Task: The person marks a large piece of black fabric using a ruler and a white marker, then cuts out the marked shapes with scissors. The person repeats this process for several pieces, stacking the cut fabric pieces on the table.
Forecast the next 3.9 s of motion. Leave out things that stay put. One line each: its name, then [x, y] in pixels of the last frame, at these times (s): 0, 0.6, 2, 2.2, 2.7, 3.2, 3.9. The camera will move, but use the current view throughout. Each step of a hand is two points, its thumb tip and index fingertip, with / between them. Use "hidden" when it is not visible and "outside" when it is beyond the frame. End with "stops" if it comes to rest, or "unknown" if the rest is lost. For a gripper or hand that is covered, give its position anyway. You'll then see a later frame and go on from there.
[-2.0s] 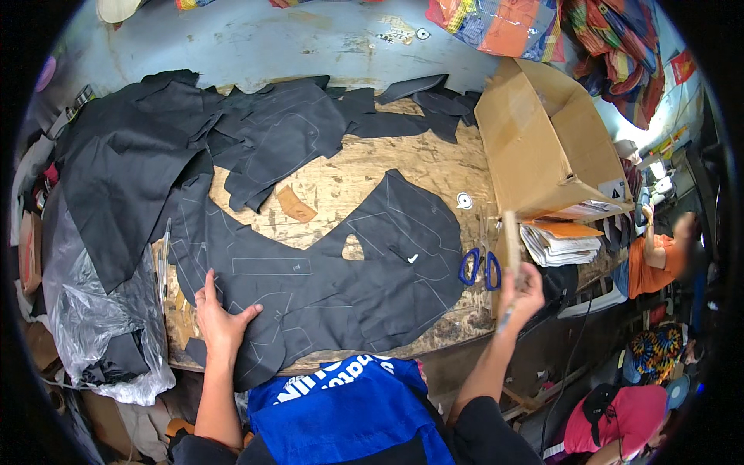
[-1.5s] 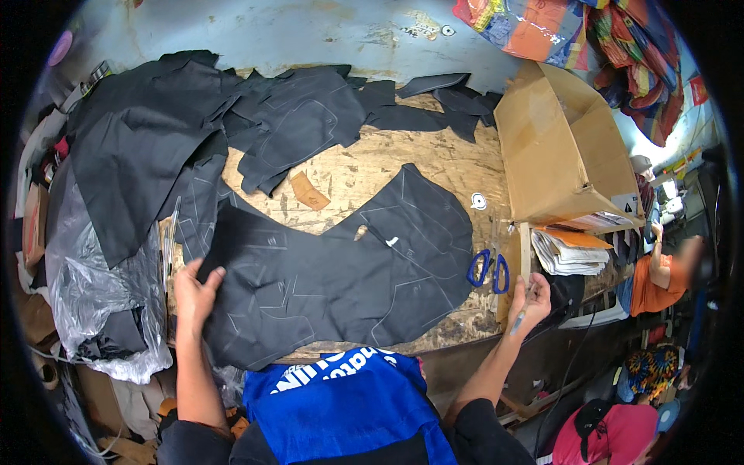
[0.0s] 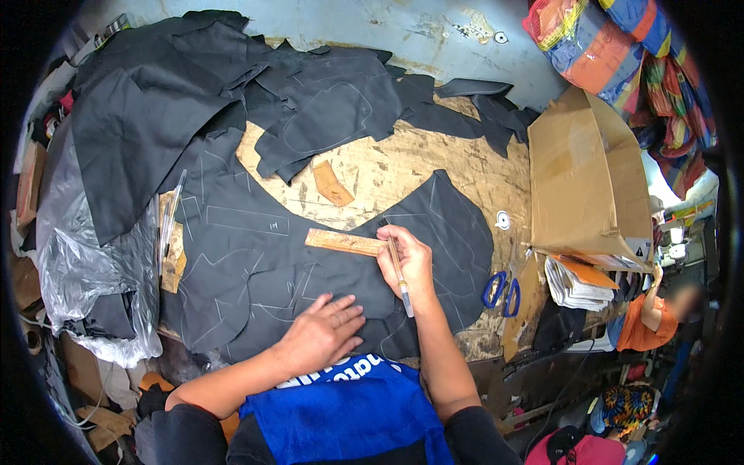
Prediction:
flat ruler strip, white on one side and brown on the other: [346, 243] [363, 257] [454, 252] [467, 248] [447, 233] [352, 248] [360, 249]
marking pen with clear cap: [400, 278] [388, 315] [473, 308] [480, 311] [479, 303] [407, 282] [427, 281]
large notched black fabric piece with rectangle markings: [291, 250] [294, 248] [276, 211] [314, 231] [309, 251] [323, 241] [323, 241]
left hand: [357, 344]/[361, 321] [342, 323]/[342, 309] [241, 232]/[250, 226] [301, 264]/[302, 268] [372, 330]/[376, 314] [384, 302]/[380, 268] [385, 307]/[382, 269]
right hand: [383, 248]/[383, 231] [365, 285]/[371, 271] [455, 273]/[466, 265] [466, 271]/[477, 265] [456, 260]/[467, 250] [388, 250]/[385, 242] [403, 256]/[409, 239]

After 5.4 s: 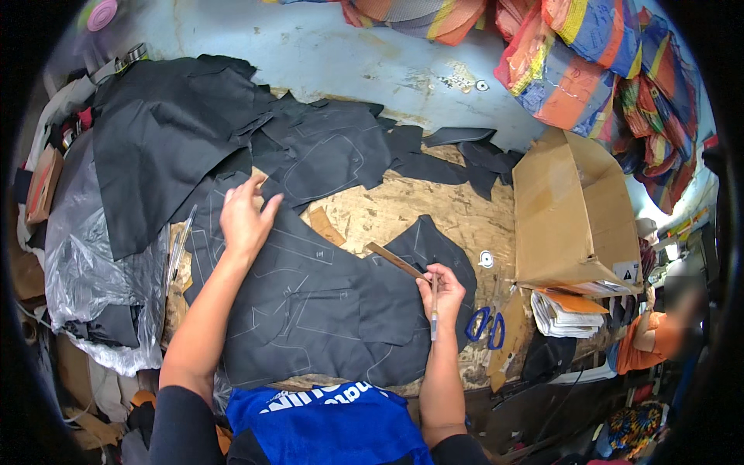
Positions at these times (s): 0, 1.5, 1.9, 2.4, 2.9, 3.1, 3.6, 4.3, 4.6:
flat ruler strip, white on one side and brown on the other: [398, 262] [398, 250] [409, 258] [404, 247] [404, 247] [403, 248] [403, 246] [337, 301] [321, 316]
marking pen with clear cap: [434, 306] [425, 297] [427, 297] [437, 296] [434, 297] [431, 298] [430, 297] [419, 330] [393, 328]
black fabric piece with a wide oval marking: [325, 160] [336, 149] [332, 199] [252, 357] stops
black fabric piece with long curved markings: hidden hidden hidden [322, 158] [328, 156] [336, 153] [353, 164] [260, 282] [260, 282]
left hand: [276, 202]/[257, 182] [303, 164]/[283, 145] [273, 190]/[276, 164] [252, 270]/[244, 243] [298, 173]/[279, 165] [304, 171]/[285, 159] [322, 169]/[321, 143] [343, 391]/[347, 369] [351, 385]/[357, 348]
right hand: [418, 279]/[427, 266] [418, 269]/[424, 259] [419, 269]/[425, 259] [420, 270]/[429, 258] [420, 270]/[427, 260] [419, 271]/[426, 260] [419, 269]/[426, 258] [371, 319]/[375, 297] [352, 321]/[353, 295]

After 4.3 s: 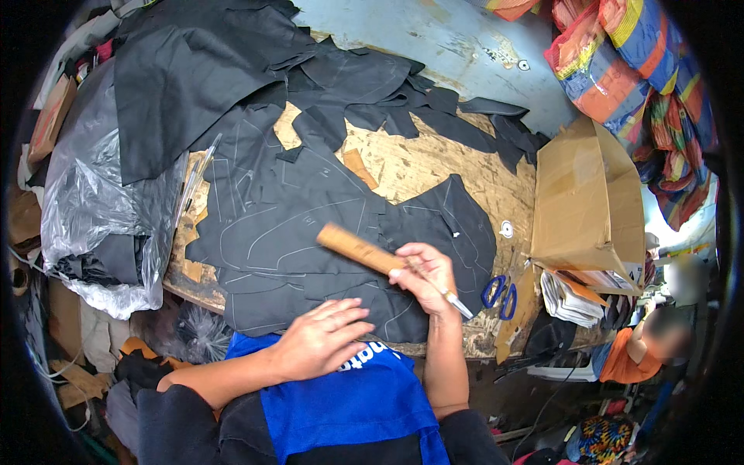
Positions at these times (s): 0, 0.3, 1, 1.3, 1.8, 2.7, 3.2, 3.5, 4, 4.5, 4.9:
flat ruler strip, white on one side and brown on the other: [362, 251] [342, 265] [349, 263] [334, 262] [364, 264] [363, 260] [350, 264] [350, 262] [324, 240] [289, 234] [291, 223]
marking pen with clear cap: [442, 291] [414, 286] [469, 260] [366, 259] [337, 250] [435, 260] [360, 281] [360, 289] [429, 281] [423, 283] [443, 287]
left hand: [360, 348]/[367, 323] [364, 342]/[375, 303] [372, 341]/[379, 295] [369, 345]/[369, 297] [370, 344]/[376, 296] [377, 304]/[369, 265] [388, 230]/[366, 251] [389, 230]/[369, 245] [320, 253]/[312, 235] [284, 245]/[273, 231] [281, 232]/[272, 222]
right hand: [395, 273]/[401, 251] [372, 274]/[378, 248] [421, 242]/[422, 232] [325, 267]/[327, 264] [308, 256]/[313, 253] [400, 251]/[401, 253] [319, 276]/[322, 270] [329, 278]/[333, 274] [388, 264]/[390, 265] [386, 266]/[386, 265] [404, 268]/[408, 267]

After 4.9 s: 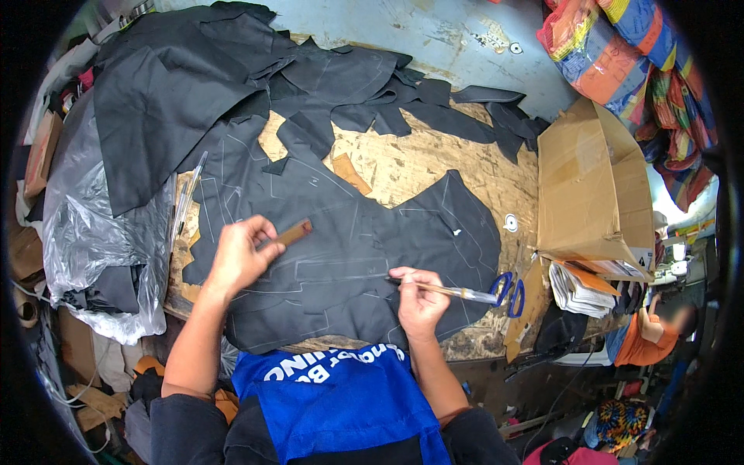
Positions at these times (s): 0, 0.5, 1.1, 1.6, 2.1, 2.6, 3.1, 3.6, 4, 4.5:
flat ruler strip, white on one side and brown on the other: [285, 237] [259, 193] [340, 276] [344, 284] [345, 284] [349, 283] [366, 277] [345, 285] stops
marking pen with clear cap: [446, 291] [451, 303] [411, 300] [414, 306] [410, 302] [369, 292] [337, 287] [421, 249] [428, 255] [391, 299]
left hand: [275, 246]/[265, 237] [247, 208]/[242, 205] [378, 357]/[379, 310] [382, 362]/[386, 317] [380, 363]/[381, 315] [380, 362]/[374, 322] [381, 363]/[378, 321] [376, 359]/[376, 307] [375, 352]/[369, 299] [384, 255]/[374, 272]
right hand: [405, 274]/[408, 273] [438, 266]/[438, 252] [392, 270]/[398, 259] [390, 275]/[396, 263] [396, 272]/[401, 261] [329, 303]/[331, 299] [305, 299]/[311, 296] [383, 255]/[388, 260] [395, 254]/[395, 259] [348, 299]/[351, 299]

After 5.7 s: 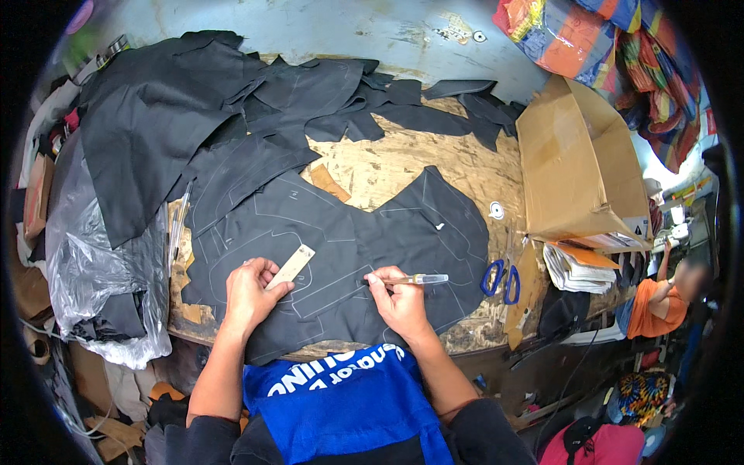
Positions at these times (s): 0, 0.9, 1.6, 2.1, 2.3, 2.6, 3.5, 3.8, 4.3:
flat ruler strip, white on one side and brown on the other: [288, 270] [403, 299] [537, 284] stops
marking pen with clear cap: [409, 280] [438, 334] [476, 259] [474, 261] [476, 261] [460, 267] [416, 247] [619, 184] hidden
small curved brown cardboard template: [328, 183] [328, 183] [328, 183] [325, 178] [322, 131] [251, 164] [182, 225] [182, 225] [208, 206]
black fabric piece with a wide oval marking: [288, 242] [288, 242] [288, 242] [288, 242] [288, 242] [288, 242] [312, 257] [526, 142] [604, 196]
left hand: [289, 288]/[274, 277] [374, 336]/[368, 299] [352, 252]/[347, 220] [319, 178]/[309, 168] [323, 132]/[318, 142] [243, 160]/[254, 173] [178, 225]/[190, 230] [178, 227]/[189, 233] [204, 203]/[202, 210]
right hand: [369, 278]/[371, 280] [411, 294]/[428, 277] [467, 251]/[486, 242] [478, 241]/[486, 243] [478, 240]/[485, 241] [461, 234]/[468, 237] [398, 230]/[404, 222] [590, 136]/[599, 132] [621, 184]/[624, 189]

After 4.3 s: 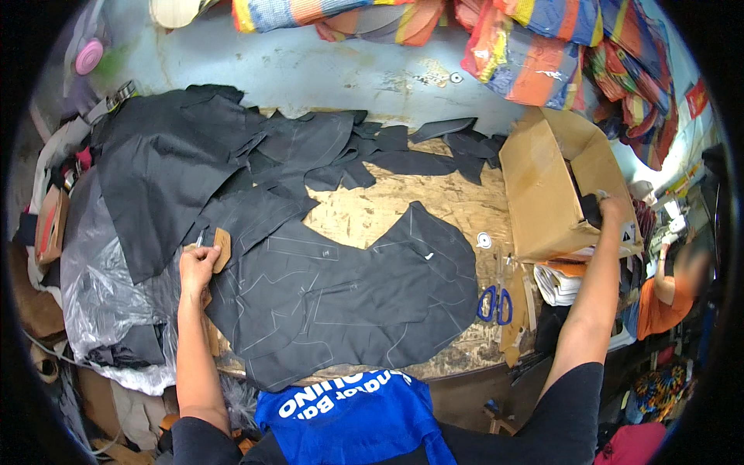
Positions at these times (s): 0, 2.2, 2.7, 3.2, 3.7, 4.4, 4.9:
marking pen with clear cap: hidden [468, 250] [578, 179] [335, 249] [405, 275] [403, 287] [379, 300]
small curved brown cardboard template: [220, 250] [312, 278] [206, 253] [201, 257] [267, 276] [205, 312] [359, 286]
large notched black fabric piece with rectangle markings: [331, 276] [331, 276] [331, 276] [304, 275] [321, 261] [294, 281] [282, 286]
black fabric piece with long curved markings: [253, 215] [421, 237] [578, 154] hidden hidden hidden hidden
left hand: [216, 248]/[214, 254] [307, 280]/[304, 276] [203, 253]/[208, 253] [197, 254]/[202, 253] [261, 280]/[254, 278] [198, 312]/[195, 306] [357, 297]/[352, 276]
right hand: [607, 194]/[610, 198] [443, 233]/[442, 214] [575, 171]/[590, 173] [320, 245]/[328, 230] [396, 272]/[413, 256] [397, 264]/[404, 255] [367, 286]/[372, 271]

